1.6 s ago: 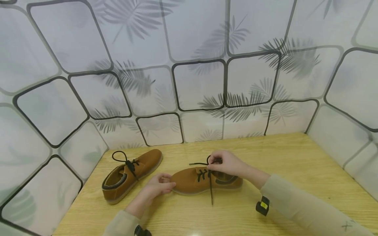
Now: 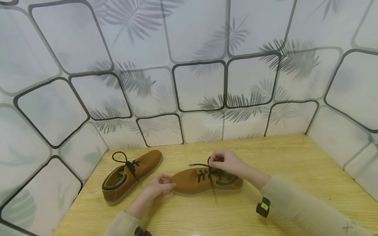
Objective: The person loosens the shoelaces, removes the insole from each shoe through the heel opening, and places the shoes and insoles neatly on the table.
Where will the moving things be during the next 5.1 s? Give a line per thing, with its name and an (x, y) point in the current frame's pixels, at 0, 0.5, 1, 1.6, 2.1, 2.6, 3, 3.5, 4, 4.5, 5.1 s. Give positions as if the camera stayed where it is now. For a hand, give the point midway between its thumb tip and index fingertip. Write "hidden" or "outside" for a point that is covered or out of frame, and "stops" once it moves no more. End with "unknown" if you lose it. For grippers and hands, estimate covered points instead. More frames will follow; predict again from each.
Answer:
right hand: (209, 164) (212, 156) (213, 156) (213, 156) (217, 148) (219, 146) (218, 147) (217, 146) (218, 150) (219, 158) (220, 165)

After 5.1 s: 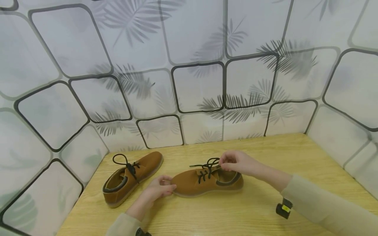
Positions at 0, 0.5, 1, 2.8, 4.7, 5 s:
right hand: (220, 166) (221, 173) (225, 179) (222, 184) stops

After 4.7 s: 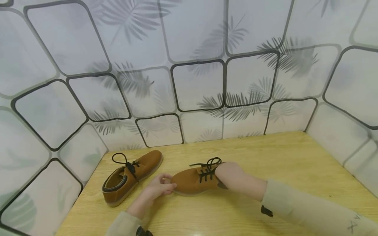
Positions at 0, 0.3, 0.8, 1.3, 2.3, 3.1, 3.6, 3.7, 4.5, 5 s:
right hand: (222, 183) (222, 181) (221, 179) (221, 179) (227, 172) (224, 170) (229, 170) (229, 169) (221, 168) (231, 168)

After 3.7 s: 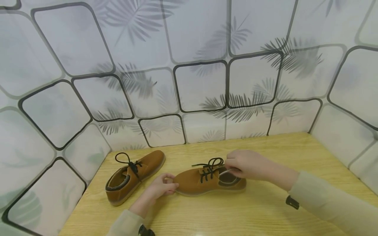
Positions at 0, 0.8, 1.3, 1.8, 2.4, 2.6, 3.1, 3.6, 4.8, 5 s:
right hand: (231, 170) (224, 169) (233, 169) (235, 171) (235, 171) (236, 170) (240, 170) (242, 170) (248, 170) (249, 169)

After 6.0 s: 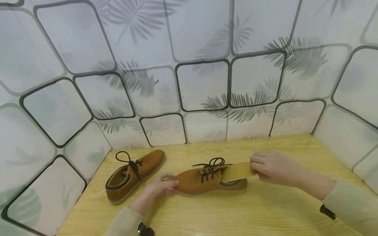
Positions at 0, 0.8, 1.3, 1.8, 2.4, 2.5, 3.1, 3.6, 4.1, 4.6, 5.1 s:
tan insole: (236, 171) (238, 171) (239, 171) (240, 171) (242, 170) (243, 170) (244, 170) (246, 170) (249, 169) (251, 169) (254, 168)
right hand: (256, 169) (259, 169) (262, 169) (263, 169) (266, 170) (266, 170) (269, 169) (272, 169) (276, 168) (281, 167) (284, 167)

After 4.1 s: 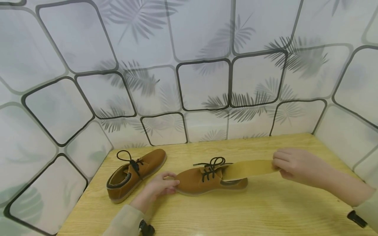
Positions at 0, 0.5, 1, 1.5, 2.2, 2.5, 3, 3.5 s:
tan insole: (249, 168) (252, 168) (255, 167) (257, 166) (262, 165) (265, 164) (273, 162) (286, 160)
right hand: (276, 167) (281, 167) (285, 166) (288, 165) (295, 165) (302, 166) (312, 164) (316, 164)

